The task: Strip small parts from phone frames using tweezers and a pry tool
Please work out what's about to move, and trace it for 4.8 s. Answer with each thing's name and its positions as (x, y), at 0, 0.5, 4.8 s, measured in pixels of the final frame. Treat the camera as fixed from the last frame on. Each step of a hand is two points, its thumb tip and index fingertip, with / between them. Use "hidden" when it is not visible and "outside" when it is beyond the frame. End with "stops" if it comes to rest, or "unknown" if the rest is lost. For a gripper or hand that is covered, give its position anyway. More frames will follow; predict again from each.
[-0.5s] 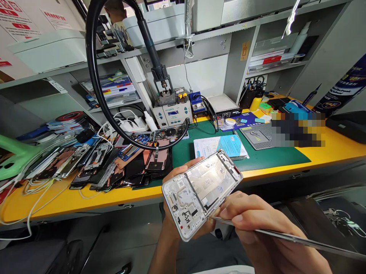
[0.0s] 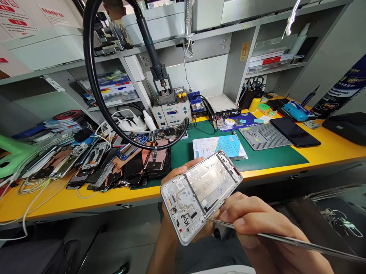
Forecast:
silver phone frame: (200, 194) (199, 186) hidden
metal tweezers: (280, 239) (308, 176) hidden
left hand: (220, 221)/(185, 173) (207, 204)/(187, 165) unknown
right hand: (237, 229)/(236, 234) (283, 182)/(273, 181) unknown

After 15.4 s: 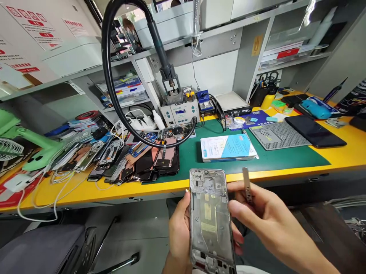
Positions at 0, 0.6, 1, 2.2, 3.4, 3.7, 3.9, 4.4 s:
silver phone frame: (210, 221) (211, 228) (208, 227) (216, 229) outside outside stops
metal tweezers: (248, 192) (236, 195) (233, 194) (245, 210) (221, 208) (220, 206) (218, 206) (221, 208)
left hand: (189, 191)/(238, 210) (191, 200)/(199, 203) (190, 203)/(197, 202) (196, 206)/(203, 208) (212, 232)/(204, 235) (215, 228)/(204, 236) (216, 233)/(200, 237) (219, 234)/(202, 235)
right hand: (229, 197)/(226, 198) (214, 195)/(228, 213) (211, 196)/(228, 214) (222, 205)/(243, 229) (221, 220)/(242, 224) (222, 221)/(238, 223) (221, 223)/(233, 225) (222, 222)/(240, 224)

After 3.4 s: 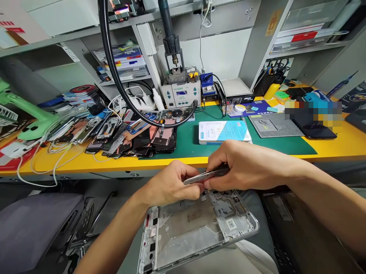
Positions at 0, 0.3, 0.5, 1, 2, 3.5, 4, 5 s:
silver phone frame: (194, 228) (194, 229) (194, 229) (195, 228) (195, 229) (195, 227) (192, 221) hidden
metal tweezers: (212, 174) (210, 174) (209, 174) (211, 176) (209, 183) (207, 192) (207, 185) hidden
left hand: (201, 193)/(194, 195) (204, 191)/(193, 196) (205, 194)/(190, 197) (207, 196)/(192, 197) (208, 200)/(198, 202) (205, 203)/(196, 204) (205, 195)/(195, 199) unknown
right hand: (210, 183)/(228, 187) (211, 185)/(225, 188) (210, 187)/(221, 189) (211, 186)/(227, 189) (214, 195)/(221, 197) (212, 204)/(217, 201) (210, 196)/(213, 196) unknown

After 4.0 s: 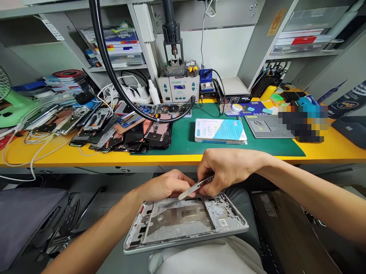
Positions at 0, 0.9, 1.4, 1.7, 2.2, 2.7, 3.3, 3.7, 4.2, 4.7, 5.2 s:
silver phone frame: (184, 221) hidden hidden (183, 186) (172, 212) (191, 207) (200, 224) (197, 233) (193, 236) (190, 237) (191, 240)
metal tweezers: (201, 184) hidden hidden (184, 169) (277, 86) (281, 170) (273, 176) (264, 180) (252, 176) (242, 170) (237, 169)

